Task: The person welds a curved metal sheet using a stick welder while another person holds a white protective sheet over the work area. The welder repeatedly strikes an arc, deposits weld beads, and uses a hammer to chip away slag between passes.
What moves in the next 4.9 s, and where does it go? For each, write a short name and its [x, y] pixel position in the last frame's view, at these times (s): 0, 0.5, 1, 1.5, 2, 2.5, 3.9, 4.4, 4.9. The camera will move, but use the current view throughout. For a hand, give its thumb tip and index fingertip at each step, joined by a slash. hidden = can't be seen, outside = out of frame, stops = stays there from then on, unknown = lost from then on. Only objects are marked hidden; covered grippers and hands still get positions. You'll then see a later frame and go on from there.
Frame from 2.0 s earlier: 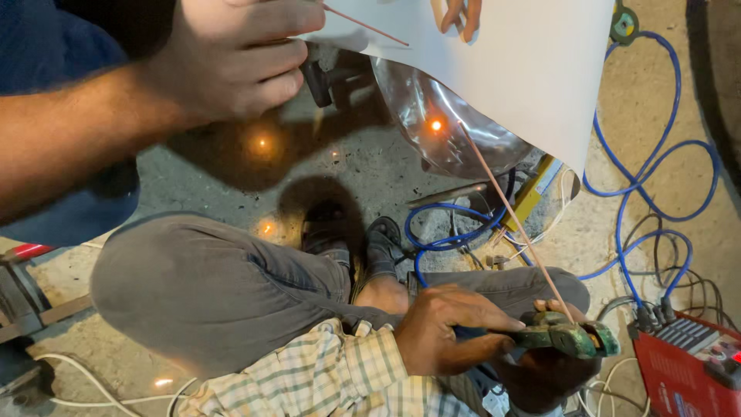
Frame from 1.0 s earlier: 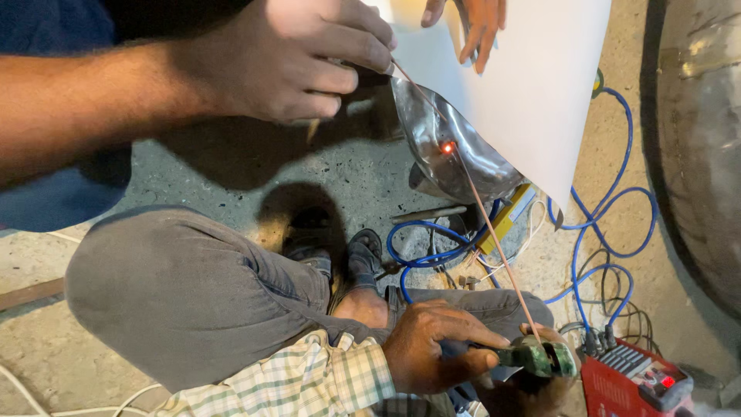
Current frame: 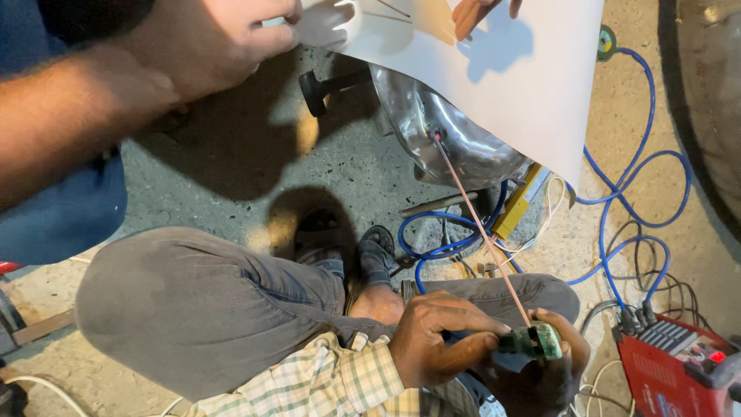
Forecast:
green electrode holder with welding rod: [534, 342] [527, 336] [533, 334] [535, 335] [536, 336] [567, 319] [558, 333] [564, 340] [552, 321]
left hand: [490, 344]/[500, 332] [490, 340]/[497, 329] [490, 339]/[500, 327] [492, 340]/[501, 327] [494, 341]/[504, 329] [502, 352]/[507, 340] [498, 353]/[509, 326] [507, 361]/[512, 338] [495, 343]/[504, 317]
right hand: [474, 340]/[565, 337] [475, 334]/[560, 333] [477, 339]/[562, 332] [479, 341]/[564, 335] [479, 345]/[573, 348] [498, 364]/[590, 341] [494, 338]/[566, 317] [505, 350]/[568, 318] [488, 335]/[567, 311]

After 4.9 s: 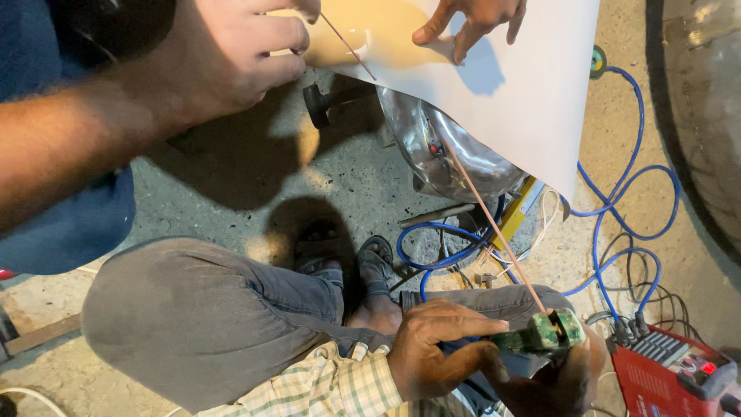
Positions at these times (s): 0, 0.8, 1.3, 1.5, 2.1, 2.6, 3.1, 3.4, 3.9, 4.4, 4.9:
green electrode holder with welding rod: [548, 332] [616, 294] [612, 291] [610, 290] [613, 292] [616, 295] [639, 313] [622, 318] [567, 323] [594, 319] [619, 317]
left hand: [491, 354]/[501, 328] [504, 396]/[529, 337] [514, 405]/[527, 333] [516, 410]/[527, 333] [519, 414]/[531, 335] [513, 415]/[528, 336] [503, 409]/[532, 332] [499, 405]/[534, 355] [479, 400]/[503, 352] [490, 411]/[510, 347] outside/[529, 350]
right hand: [484, 345]/[562, 322] [547, 351]/[648, 330] [541, 338]/[633, 315] [538, 347]/[609, 316] [532, 347]/[640, 307] [547, 350]/[658, 323] [552, 352]/[660, 331] [543, 346]/[655, 329] [544, 353]/[594, 338] [535, 361]/[594, 341] [554, 352]/[631, 322]

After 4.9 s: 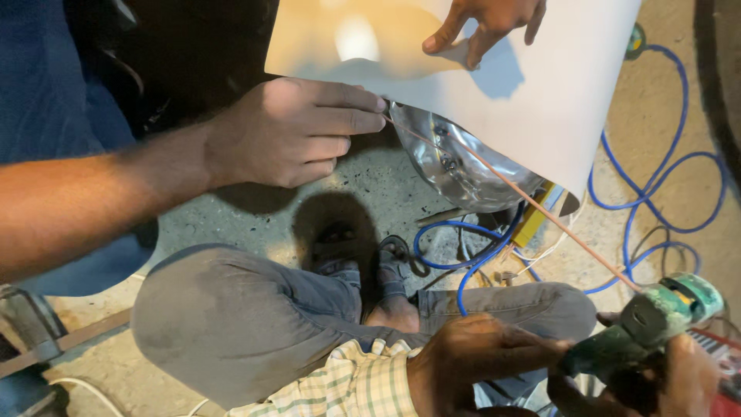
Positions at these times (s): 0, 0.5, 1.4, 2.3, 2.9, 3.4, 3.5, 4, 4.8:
green electrode holder with welding rod: [648, 321] [691, 302] [634, 341] [623, 333] [621, 330] [629, 347] [628, 352] [637, 342] [634, 332]
left hand: outside/[549, 354] [551, 411]/[577, 349] outside/[539, 368] outside/[536, 359] outside/[534, 359] outside/[533, 367] outside/[534, 371] outside/[542, 364] [515, 411]/[541, 358]
right hand: [578, 351]/[663, 324] [585, 332]/[734, 326] [553, 368]/[623, 335] [543, 375]/[622, 328] [566, 359]/[607, 322] [556, 379]/[641, 346] [549, 376]/[617, 338] [590, 371]/[657, 345] [556, 348]/[579, 353]

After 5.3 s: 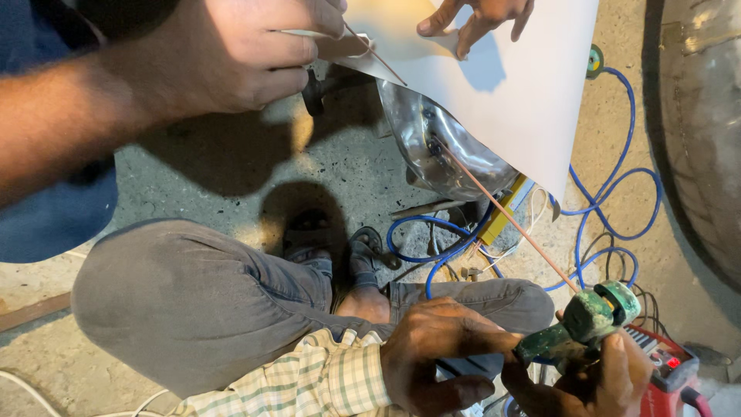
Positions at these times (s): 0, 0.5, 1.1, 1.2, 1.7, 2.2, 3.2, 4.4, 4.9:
green electrode holder with welding rod: [586, 320] [584, 319] [570, 317] [573, 319] [601, 336] [601, 331] [607, 327] [605, 327] [623, 334]
right hand: [518, 340]/[611, 334] [520, 342]/[571, 339] [500, 344]/[607, 339] [515, 339]/[623, 346] [536, 357]/[622, 351] [526, 351]/[595, 335] [534, 354]/[594, 327] [517, 356]/[631, 337] [524, 348]/[623, 321]

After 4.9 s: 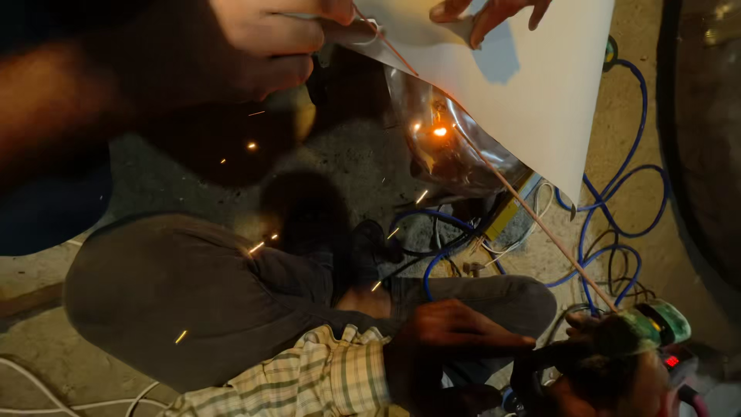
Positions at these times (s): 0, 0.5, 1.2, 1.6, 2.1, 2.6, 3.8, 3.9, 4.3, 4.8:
green electrode holder with welding rod: [625, 334] [579, 320] [519, 319] [508, 321] [525, 311] [528, 306] [535, 311] [531, 310] [524, 308] [538, 331]
left hand: [491, 395]/[516, 341] [475, 388]/[494, 330] [333, 132]/[363, 109] outside outside outside [301, 103]/[321, 71] [417, 302]/[444, 259] [422, 375]/[445, 327] [350, 170]/[371, 141]
right hand: [524, 345]/[626, 320] [503, 340]/[602, 318] [453, 349]/[547, 328] [442, 347]/[531, 328] [450, 333]/[530, 305] [450, 329]/[539, 303] [465, 335]/[553, 322] [464, 332]/[557, 320] [466, 338]/[538, 312] [471, 351]/[532, 320]

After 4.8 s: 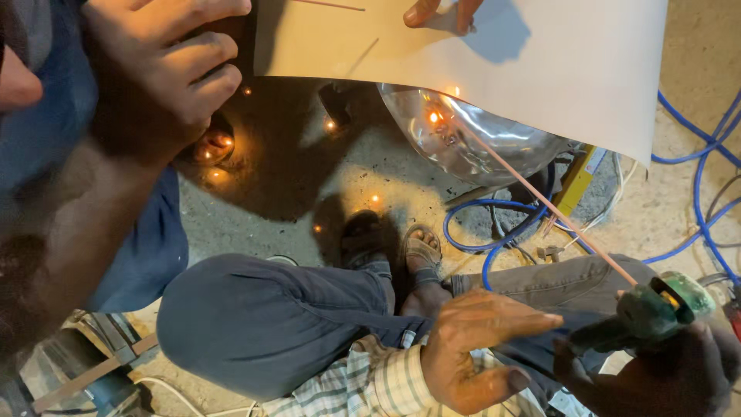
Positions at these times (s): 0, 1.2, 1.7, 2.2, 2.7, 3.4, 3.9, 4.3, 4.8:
green electrode holder with welding rod: [648, 314] [622, 309] [378, 242] [369, 241] [304, 225] [239, 181] [381, 209] [414, 236] [418, 236]
wooden-handled hammer: hidden hidden hidden hidden hidden hidden [658, 284] [578, 163] [492, 165]
left hand: [375, 185]/[391, 152] [337, 135]/[338, 85] [385, 281]/[391, 269] [360, 251]/[361, 225] [304, 227]/[307, 211] [228, 174]/[246, 176] [376, 205]/[375, 207] [406, 237]/[411, 238] [404, 241]/[415, 240]
right hand: [565, 344]/[638, 302] [551, 334]/[610, 282] [413, 316]/[427, 255] [493, 152]/[494, 148] [627, 273]/[638, 267] [463, 276]/[481, 272] [618, 296]/[635, 281] [547, 223]/[562, 198] [528, 219]/[533, 190]

